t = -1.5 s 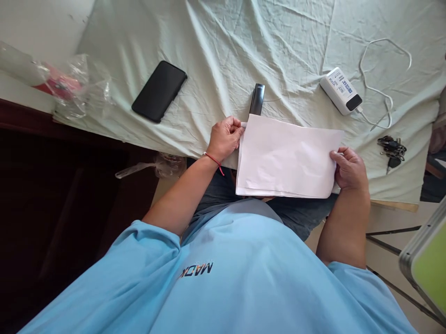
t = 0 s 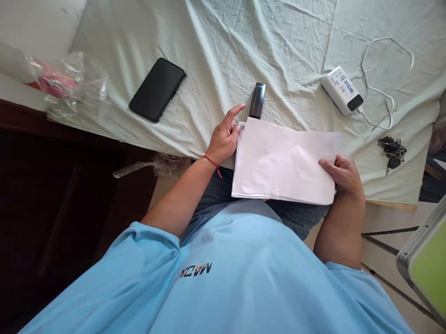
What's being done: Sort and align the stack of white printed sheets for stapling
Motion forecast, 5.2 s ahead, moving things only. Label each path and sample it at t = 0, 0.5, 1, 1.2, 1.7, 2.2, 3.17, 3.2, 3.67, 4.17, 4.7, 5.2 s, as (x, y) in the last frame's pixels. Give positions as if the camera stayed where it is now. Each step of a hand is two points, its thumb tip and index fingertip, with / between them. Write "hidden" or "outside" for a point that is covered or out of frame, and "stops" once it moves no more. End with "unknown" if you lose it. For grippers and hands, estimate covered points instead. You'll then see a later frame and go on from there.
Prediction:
stack of white printed sheets: (286, 162) (286, 162) (285, 160) (284, 161) (280, 165) (278, 164) (286, 162) (286, 162) (299, 162) (306, 131) (304, 114) (288, 156)
left hand: (247, 127)/(246, 112) (241, 132)/(246, 122) (237, 133)/(246, 136) (243, 123)/(248, 135) (245, 113)/(249, 136) (251, 119)/(241, 139) (252, 138)/(244, 113) (253, 136)/(243, 112) (258, 145)/(254, 137) (256, 128)/(247, 117) (255, 127)/(255, 126) (247, 126)/(239, 137)
right hand: (316, 161)/(324, 156) (323, 160)/(333, 156) (318, 159)/(321, 152) (319, 162)/(327, 143) (309, 163)/(302, 146) (306, 166)/(294, 149) (325, 160)/(322, 161) (325, 159)/(324, 160) (344, 158)/(343, 161) (344, 143)/(348, 133) (327, 138)/(326, 133) (315, 164)/(314, 166)

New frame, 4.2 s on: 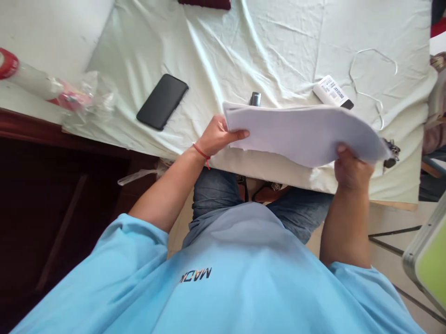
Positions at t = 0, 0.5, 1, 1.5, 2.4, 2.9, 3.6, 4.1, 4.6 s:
stack of white printed sheets: (300, 134) (297, 118) (285, 158) (282, 161) (282, 166) (285, 162) (287, 161) (286, 161) (292, 170)
left hand: (252, 133)/(244, 123) (252, 131)/(252, 131) (245, 131)/(238, 142) (243, 130)/(244, 120) (243, 132)/(246, 131) (242, 125)/(246, 125) (241, 125)/(253, 114) (240, 130)/(256, 116) (251, 135)/(252, 113)
right hand: (336, 144)/(340, 135) (320, 140)/(320, 135) (312, 165)/(312, 167) (316, 153)/(318, 162) (323, 152)/(326, 167) (327, 151)/(328, 164) (331, 151)/(329, 162) (330, 153)/(329, 163) (341, 160)/(338, 170)

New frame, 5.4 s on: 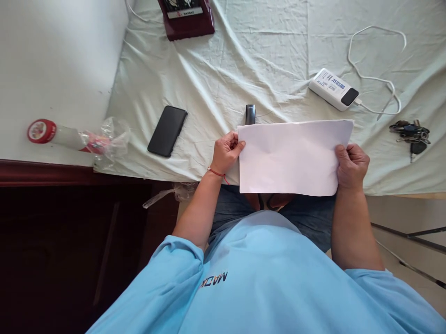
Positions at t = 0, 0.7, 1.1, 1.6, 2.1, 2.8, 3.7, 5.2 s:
stack of white printed sheets: (291, 158) (294, 149) (295, 150) (294, 147) (293, 149) (293, 153) (293, 160) (291, 162)
right hand: (336, 145)/(336, 151) (342, 143)/(341, 153) (344, 143)/(344, 155) (341, 144)/(344, 157) (340, 144)/(337, 153) (338, 145)/(336, 156) (337, 148)/(336, 155) (334, 149)/(337, 152)

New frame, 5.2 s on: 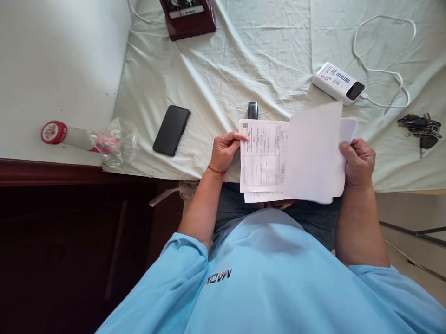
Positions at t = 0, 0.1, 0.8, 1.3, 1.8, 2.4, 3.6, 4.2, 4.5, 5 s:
stack of white printed sheets: (294, 159) (294, 156) (294, 157) (293, 159) (293, 162) (292, 162) (288, 166) (291, 161) (291, 164) (286, 166)
left hand: (245, 139)/(246, 142) (247, 140)/(245, 131) (248, 138)/(237, 137) (236, 128)/(239, 143) (249, 139)/(236, 147) (246, 138)/(247, 131) (245, 139)/(256, 139) (269, 123)/(288, 107) (269, 130)/(278, 128) (244, 156)/(240, 154)
right hand: (338, 144)/(341, 147) (339, 143)/(341, 144) (337, 145)/(340, 144) (336, 145)/(340, 144) (338, 145)/(344, 137) (337, 146)/(346, 133) (323, 149)/(320, 154) (325, 150)/(314, 151) (325, 149)/(315, 150) (326, 148)/(318, 149)

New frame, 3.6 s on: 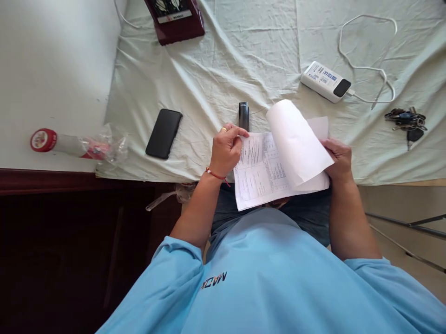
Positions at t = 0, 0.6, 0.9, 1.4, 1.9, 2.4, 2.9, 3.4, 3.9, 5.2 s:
left hand: (237, 139)/(248, 138) (261, 122)/(278, 107) (261, 129)/(269, 128) (236, 156)/(233, 154) (231, 136)/(232, 138) (229, 139)/(225, 135) (239, 149)/(229, 137) (257, 151)/(255, 147) (243, 155)/(239, 135) (244, 145)/(242, 151)
right hand: (314, 146)/(312, 152) (316, 147)/(307, 148) (317, 147)/(307, 148) (318, 145)/(310, 147) (320, 143)/(314, 146) (318, 142)/(323, 129) (327, 143)/(329, 144) (326, 146)/(323, 143) (313, 145)/(313, 137) (323, 141)/(330, 132)

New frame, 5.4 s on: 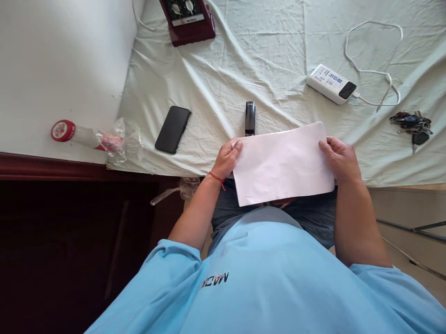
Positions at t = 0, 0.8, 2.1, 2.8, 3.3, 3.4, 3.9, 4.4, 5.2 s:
stack of white printed sheets: (283, 165) (294, 162) (296, 161) (299, 157) (284, 151) (284, 151) (288, 151) (291, 149) (292, 149)
left hand: (247, 140)/(246, 149) (245, 137)/(241, 128) (241, 137)/(251, 124) (247, 146)/(240, 160) (247, 142)/(240, 150) (247, 142)/(240, 149) (245, 140)/(234, 153) (251, 147)/(241, 151) (248, 142)/(235, 153)
right hand: (315, 143)/(315, 144) (325, 145)/(330, 149) (330, 145)/(332, 149) (344, 140)/(343, 143) (323, 143)/(329, 143) (321, 143)/(328, 144) (330, 139)/(334, 153) (332, 138)/(341, 153) (337, 137)/(342, 154)

